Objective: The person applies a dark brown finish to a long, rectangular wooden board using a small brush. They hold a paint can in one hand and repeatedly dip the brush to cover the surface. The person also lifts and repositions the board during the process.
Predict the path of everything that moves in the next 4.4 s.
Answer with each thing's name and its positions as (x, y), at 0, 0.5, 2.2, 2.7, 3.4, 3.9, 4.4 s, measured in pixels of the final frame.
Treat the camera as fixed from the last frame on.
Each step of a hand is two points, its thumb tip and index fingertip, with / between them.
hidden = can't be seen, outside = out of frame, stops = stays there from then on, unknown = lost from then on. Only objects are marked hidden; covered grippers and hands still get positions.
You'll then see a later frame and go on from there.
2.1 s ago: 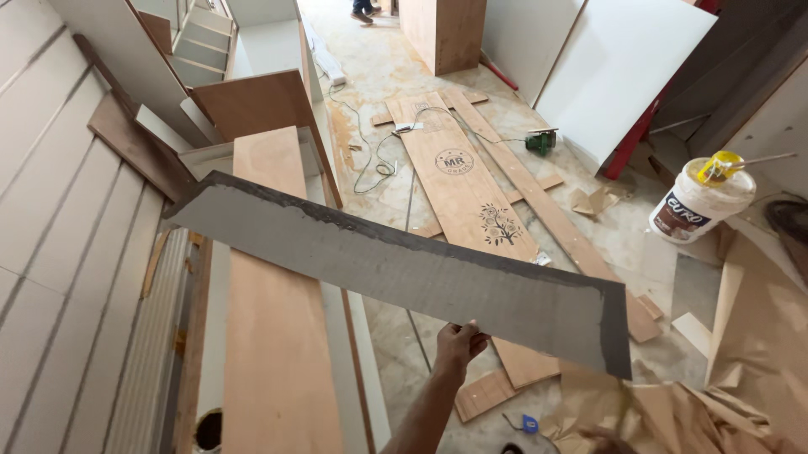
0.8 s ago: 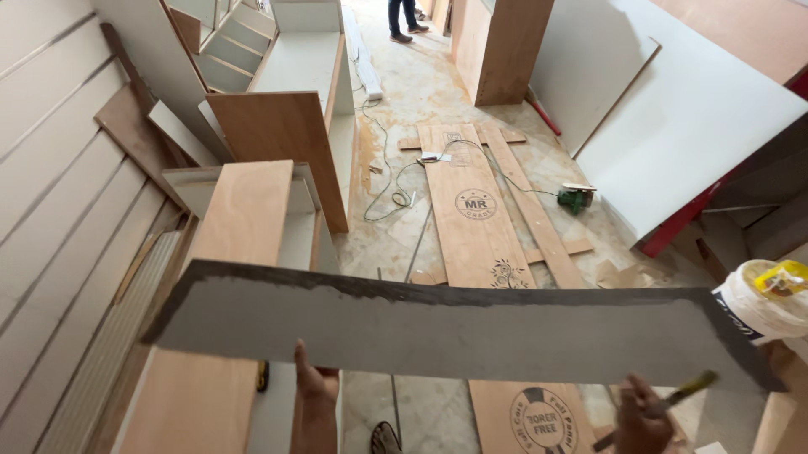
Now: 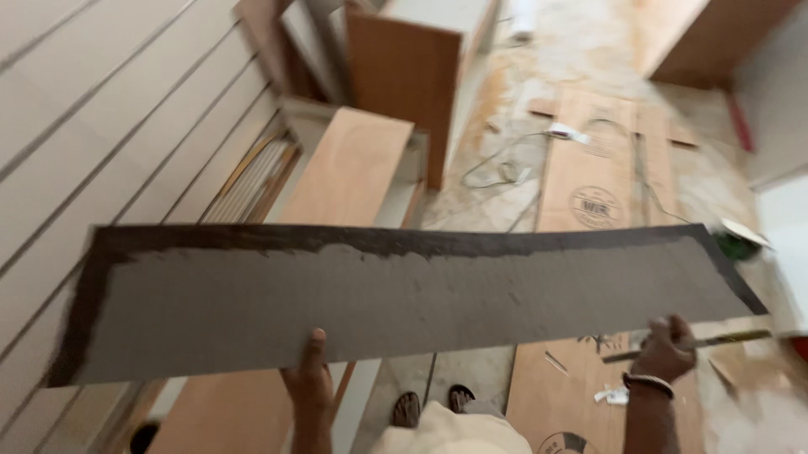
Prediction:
long dark laminate board: (404, 296) (282, 399) hidden (455, 61) stops
small open tin can: (143, 438) (143, 438) hidden hidden (348, 277) (505, 279) (471, 228)
thin flat applicator with yellow tip: (686, 347) (484, 217) (618, 151) (573, 204) (536, 294) (545, 286) (546, 270)
left hand: (317, 334)/(291, 316) outside unknown
right hand: (657, 322)/(668, 314) (459, 216)/(462, 203) (613, 125)/(600, 115) (559, 190)/(543, 188) (521, 284)/(502, 282) (537, 279)/(527, 294) (541, 252)/(524, 253)

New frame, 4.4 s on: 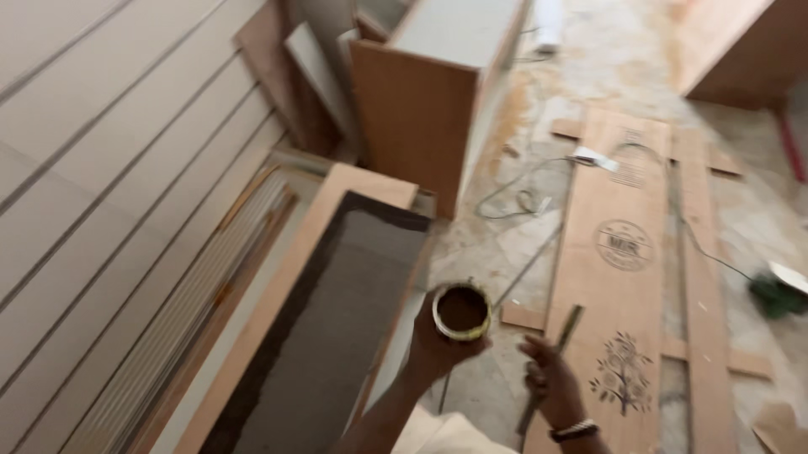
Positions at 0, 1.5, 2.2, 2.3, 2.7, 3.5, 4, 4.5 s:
small open tin can: (461, 314) (351, 167) (535, 217) (538, 228) (534, 252) (527, 245) (538, 263) (534, 261)
thin flat applicator with yellow tip: (550, 368) (514, 238) (629, 223) (627, 225) (596, 247) (561, 262) (576, 272) (577, 271)
left hand: (485, 335)/(456, 290) (378, 172)/(358, 147) (539, 241)/(537, 191) (542, 250)/(537, 203) (549, 276)/(535, 228) (542, 266)/(527, 221) (539, 281)/(535, 231) (541, 280)/(531, 233)
right hand: (546, 345)/(527, 339) (512, 228)/(501, 221) (611, 218)/(609, 219) (599, 221)/(599, 225) (557, 250)/(559, 252) (569, 274)/(568, 265) (569, 274)/(570, 268) (576, 277)/(576, 271)

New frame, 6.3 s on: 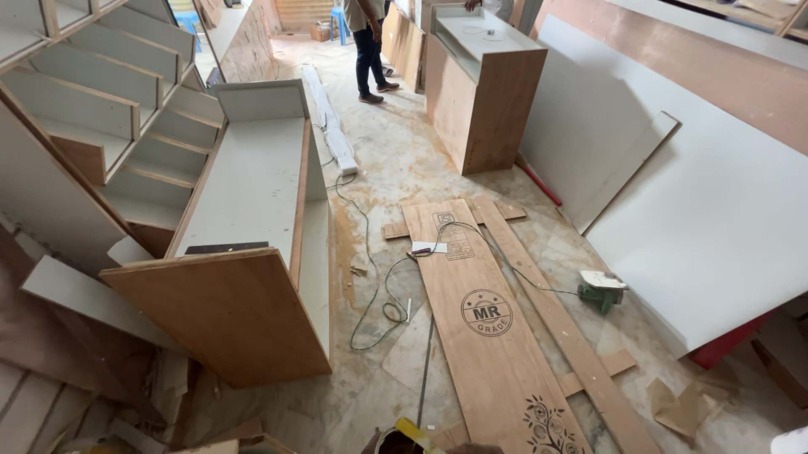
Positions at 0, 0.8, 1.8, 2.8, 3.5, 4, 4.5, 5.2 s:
small open tin can: (400, 444) (401, 446) outside outside outside outside outside outside
thin flat applicator with yellow tip: (429, 445) (441, 440) (419, 446) outside outside outside outside outside
left hand: outside/(387, 409) outside/(389, 413) outside/(346, 442) outside outside outside outside outside
right hand: (453, 451)/(442, 446) (453, 449)/(445, 439) outside/(427, 446) outside outside outside outside outside

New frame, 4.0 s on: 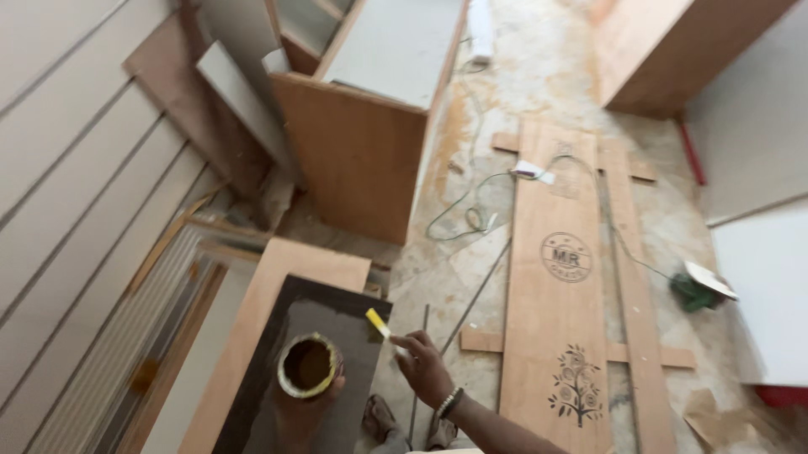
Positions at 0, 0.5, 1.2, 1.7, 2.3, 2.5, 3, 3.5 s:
thin flat applicator with yellow tip: (395, 342) (399, 326) (395, 380) (391, 319) stops
right hand: (397, 358)/(392, 338) (410, 336)/(399, 324) (401, 391)/(393, 372) (397, 328)/(389, 313) (403, 333)/(400, 320) (403, 327)/(398, 315) stops

